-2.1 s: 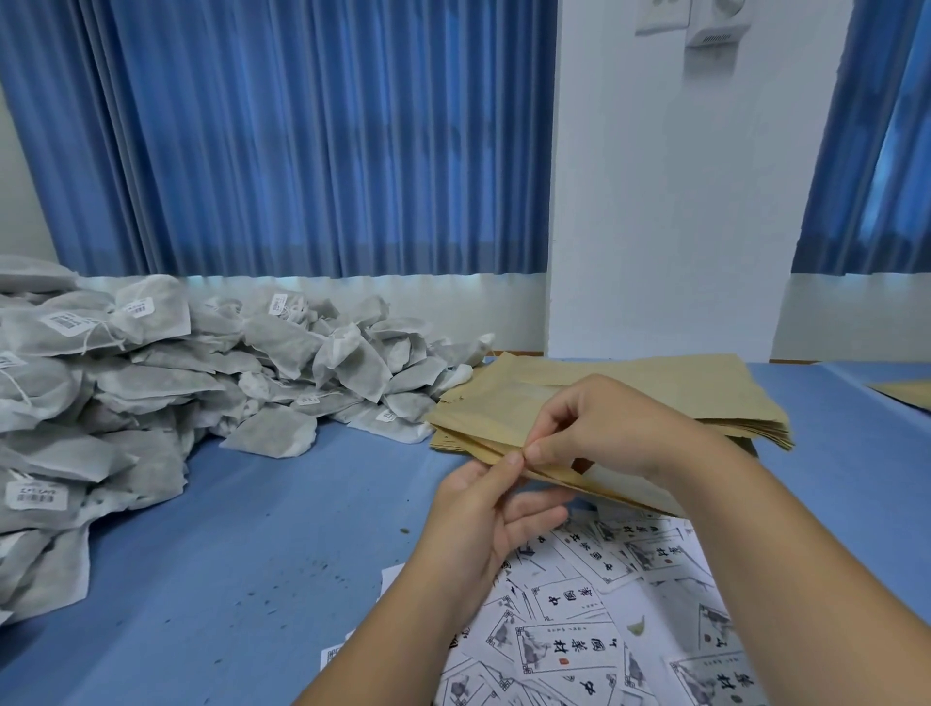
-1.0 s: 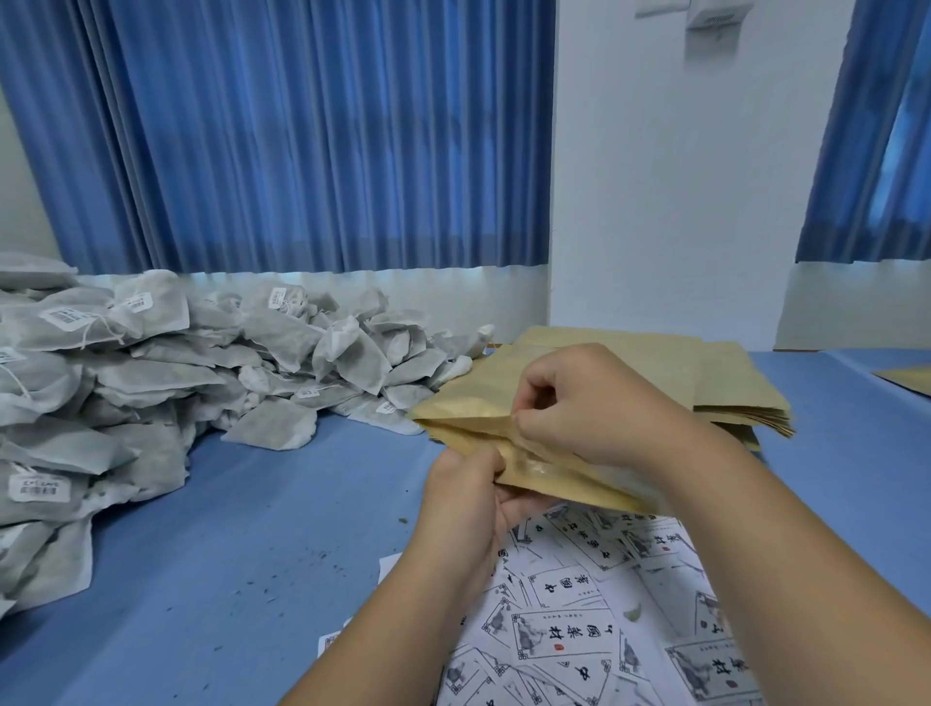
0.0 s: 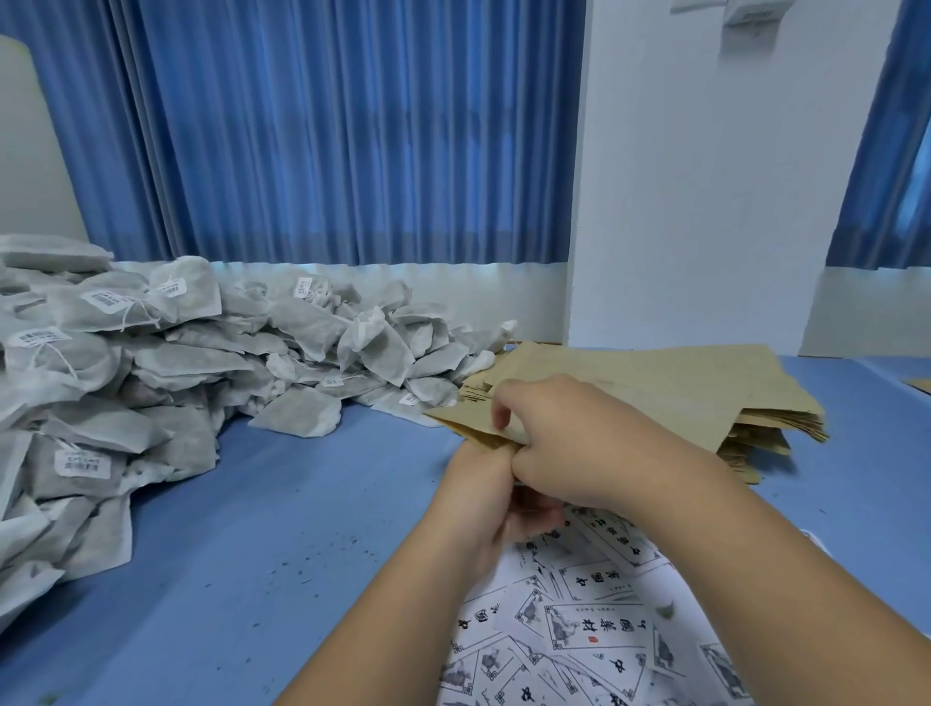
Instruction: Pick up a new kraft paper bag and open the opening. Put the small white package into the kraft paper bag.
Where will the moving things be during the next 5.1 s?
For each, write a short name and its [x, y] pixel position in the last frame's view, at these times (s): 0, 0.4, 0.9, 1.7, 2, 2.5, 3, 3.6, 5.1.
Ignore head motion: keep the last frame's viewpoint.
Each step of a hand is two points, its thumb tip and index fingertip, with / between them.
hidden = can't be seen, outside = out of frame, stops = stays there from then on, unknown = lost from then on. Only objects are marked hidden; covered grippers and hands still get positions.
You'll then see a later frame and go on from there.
kraft paper bag with clear window: [611, 408] [615, 401] [658, 414] [630, 401] [595, 441] [491, 450] [486, 450] [505, 435] [566, 433]
pair of small white sachets: [80, 339] [80, 339] [80, 339] [80, 339] [80, 339] [80, 339] [77, 334] [170, 344] [420, 465]
left hand: [532, 457]/[549, 446] [518, 448]/[528, 450] [552, 464]/[572, 454] [508, 458]/[513, 451] [455, 455]/[445, 437] [209, 447]/[233, 422] [82, 421]/[111, 355] [204, 386]/[200, 363] [391, 490]/[420, 421]
right hand: [523, 440]/[497, 422] [564, 374]/[548, 372] [506, 412]/[480, 409] [531, 383]/[503, 387] [505, 412]/[478, 413] [418, 405]/[387, 406] [415, 429]/[386, 428] [441, 407]/[410, 407] [465, 394]/[439, 399]

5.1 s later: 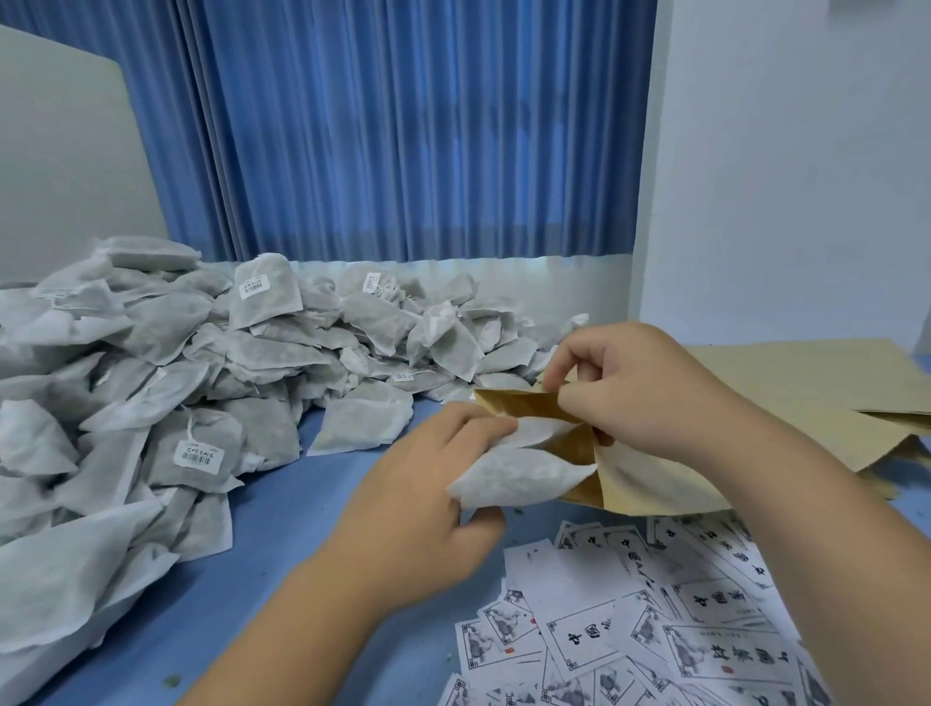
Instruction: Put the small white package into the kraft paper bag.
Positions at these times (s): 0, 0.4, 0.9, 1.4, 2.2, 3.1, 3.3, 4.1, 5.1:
kraft paper bag with clear window: [691, 437] [687, 453] [691, 428] [645, 429] [665, 421] [691, 424] [692, 427] [692, 425] [688, 416]
pair of small white sachets: [521, 466] [524, 437] [518, 446] [484, 416] [548, 421] [562, 432] [565, 433] [567, 433] hidden
small white sachet: [362, 419] [362, 419] [362, 419] [362, 419] [380, 413] [407, 444] [404, 458] [451, 467] [529, 425]
left hand: [497, 492]/[520, 420] [499, 456]/[515, 416] [538, 472]/[520, 410] [502, 471]/[528, 462] [362, 440]/[402, 384] [426, 479]/[435, 431] [437, 454]/[417, 432] [466, 499]/[453, 428] [529, 469]/[528, 414]
right hand: [568, 391]/[542, 397] [549, 402]/[520, 404] [534, 393]/[506, 382] [506, 415]/[472, 396] [573, 394]/[537, 359] [576, 395]/[543, 357] [576, 392]/[546, 355] [578, 396]/[549, 359] [569, 385]/[554, 393]

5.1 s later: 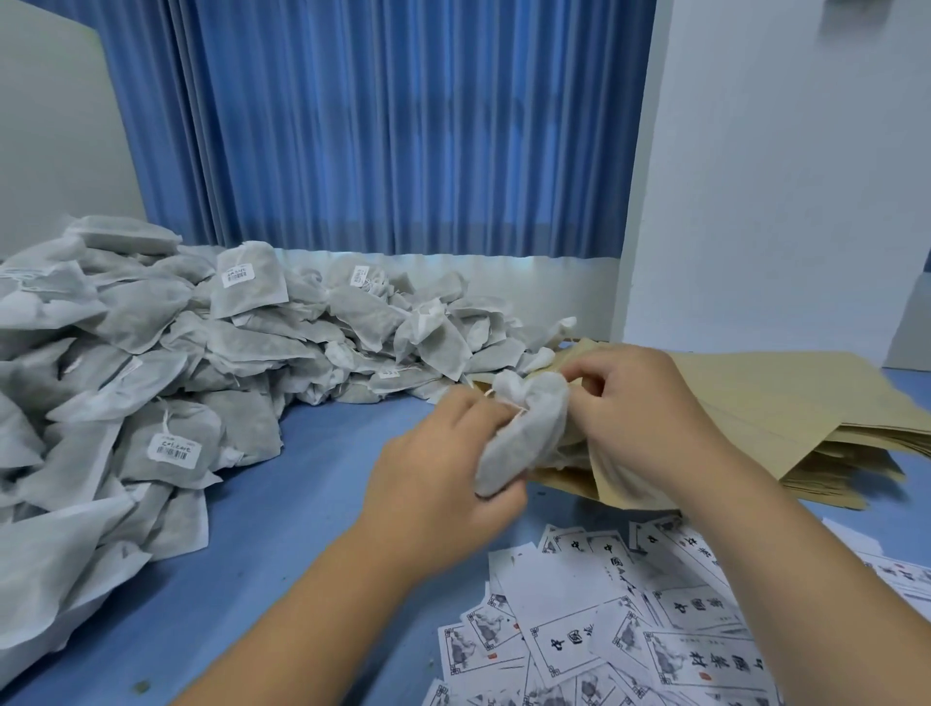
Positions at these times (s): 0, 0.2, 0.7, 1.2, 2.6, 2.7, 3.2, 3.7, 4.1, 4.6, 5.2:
kraft paper bag with clear window: [676, 425] [678, 423] [677, 427] [674, 408] [616, 429] [615, 431] [619, 429] [629, 432] [626, 433] [610, 449] [611, 418]
small white sachet: [521, 429] [533, 431] [523, 449] [519, 437] hidden hidden hidden hidden hidden hidden hidden
small white sachet with barcode tag: [170, 444] [170, 444] [170, 444] [170, 444] [170, 432] [170, 433] [313, 408] [466, 421] [493, 422] [523, 414] [560, 405]
left hand: [520, 474]/[520, 418] [501, 480]/[531, 429] [519, 487]/[544, 417] [536, 457]/[519, 457] [259, 431]/[242, 404] [242, 442]/[225, 409] [322, 411]/[318, 428] [482, 409]/[475, 394] [511, 432]/[488, 412] [517, 446]/[546, 445] [540, 472]/[553, 476]
right hand: [560, 389]/[545, 397] [574, 385]/[551, 392] [557, 391]/[531, 384] [536, 389]/[500, 375] [528, 387]/[497, 367] [523, 393]/[493, 372] [537, 386]/[506, 369] [552, 387]/[526, 369] [529, 387]/[498, 367] [503, 392]/[462, 369] [580, 363]/[550, 338]

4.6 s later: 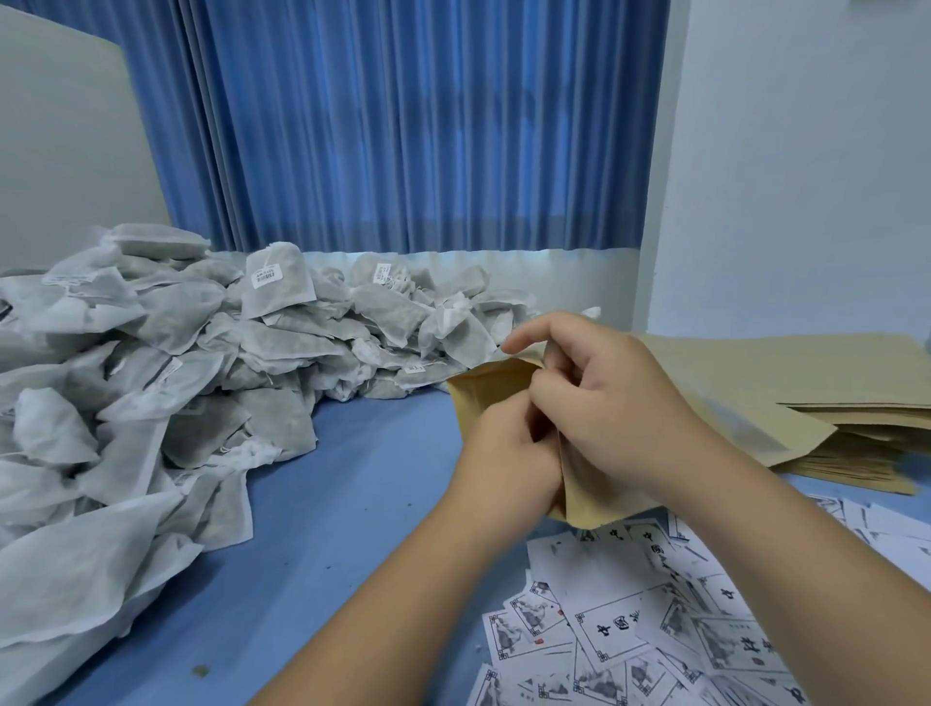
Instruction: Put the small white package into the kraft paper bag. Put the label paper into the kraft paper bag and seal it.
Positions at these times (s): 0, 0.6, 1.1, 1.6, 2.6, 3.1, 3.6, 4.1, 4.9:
kraft paper bag with clear window: [655, 434] [651, 404] [662, 404] [667, 403] [669, 404] [663, 402] [658, 410] [613, 411] [720, 562]
small white sachet with barcode tag: [566, 401] [607, 393] [650, 396] [669, 400] [672, 402] [673, 394] [651, 421] [575, 397] outside
white paper label: [564, 566] [564, 566] [597, 567] [613, 579] [555, 552] [587, 423] [571, 431] [555, 439] [745, 685]
left hand: [554, 434]/[587, 432] [581, 459]/[595, 462] [611, 603]/[575, 550] [643, 626]/[609, 558] [542, 547]/[532, 539] [559, 420]/[556, 420] [550, 445]/[573, 451] [515, 403]/[501, 414] [641, 557]/[711, 502]
right hand: [541, 380]/[501, 357] [617, 349]/[586, 324] [623, 350]/[597, 324] [631, 347]/[605, 323] [638, 345]/[607, 318] [634, 347]/[604, 322] [604, 358]/[564, 331] [586, 338]/[535, 308] [756, 593]/[720, 545]

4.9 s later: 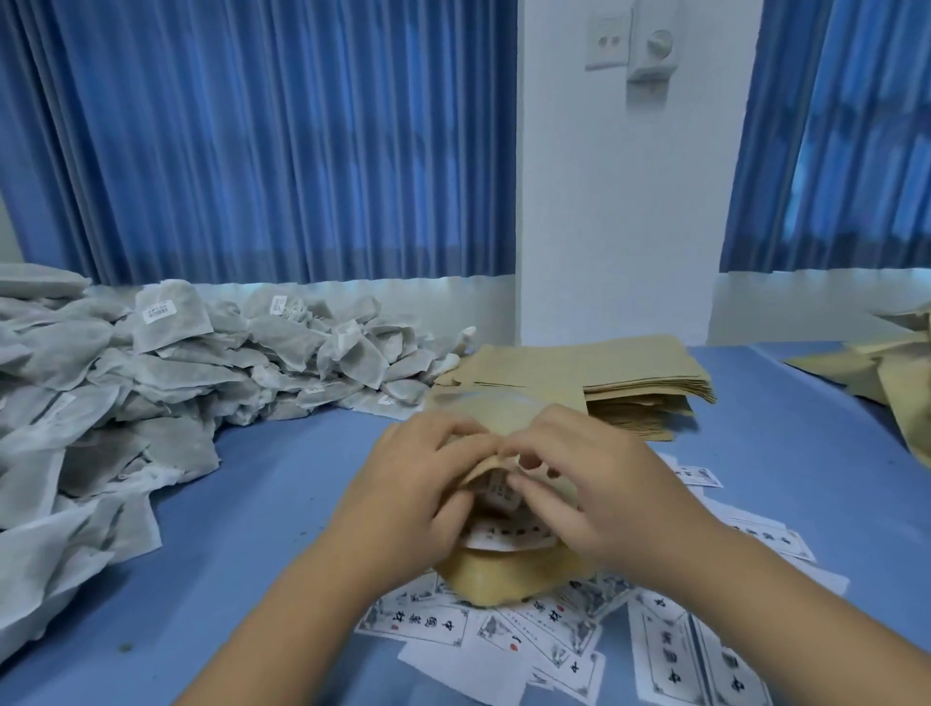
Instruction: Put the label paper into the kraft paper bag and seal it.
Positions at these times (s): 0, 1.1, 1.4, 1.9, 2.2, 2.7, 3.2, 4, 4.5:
kraft paper bag with clear window: [502, 473] [530, 487] [530, 476] [527, 462] [522, 464] [513, 469] [516, 479] [523, 482] [537, 472]
small white sachet with barcode tag: [499, 488] [521, 519] [528, 527] [531, 504] hidden hidden hidden hidden hidden
white paper label: [509, 534] [536, 554] [543, 560] [523, 560] [522, 520] hidden hidden hidden hidden
left hand: [465, 484]/[504, 442] [516, 591]/[523, 501] [474, 526]/[487, 481] [486, 492]/[516, 439] [495, 492]/[520, 441] [486, 514]/[529, 462] [495, 535]/[541, 506] [557, 621]/[572, 557] [509, 585]/[530, 535]
right hand: [511, 480]/[494, 458] [587, 562]/[602, 587] [628, 520]/[625, 545] [551, 578]/[522, 525] [546, 562]/[524, 505] [495, 537]/[482, 465] [618, 576]/[615, 577] [617, 576]/[618, 582] [627, 550]/[648, 561]

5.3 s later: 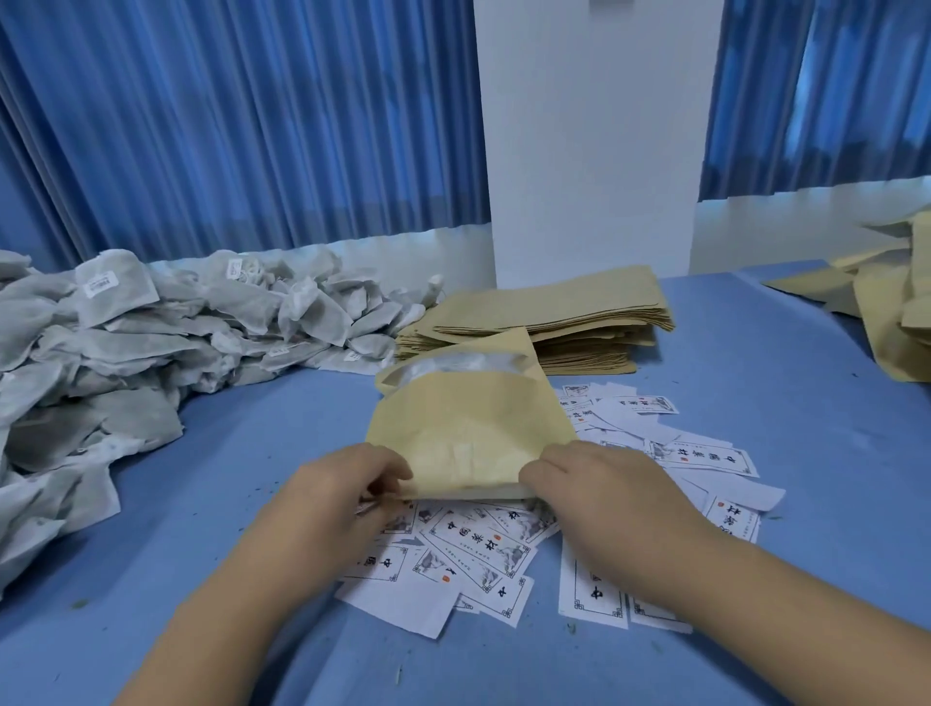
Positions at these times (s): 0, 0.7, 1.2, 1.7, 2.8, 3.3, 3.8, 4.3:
kraft paper bag with clear window: [468, 415] [465, 419] [470, 415] [469, 418] [471, 425] [471, 425] [467, 435] [469, 423]
left hand: [400, 512]/[411, 489] [370, 497]/[371, 496] [378, 498]/[366, 498] [388, 501]/[383, 502] [444, 506]/[447, 507] [451, 499]/[440, 512] [452, 497]/[450, 503] [375, 450]/[369, 446]
right hand: [569, 491]/[521, 482] [582, 497]/[582, 493] [590, 482]/[602, 482] [567, 488]/[569, 494] [521, 492]/[533, 509] [529, 489]/[533, 492] [518, 495]/[528, 499] [569, 392]/[560, 412]

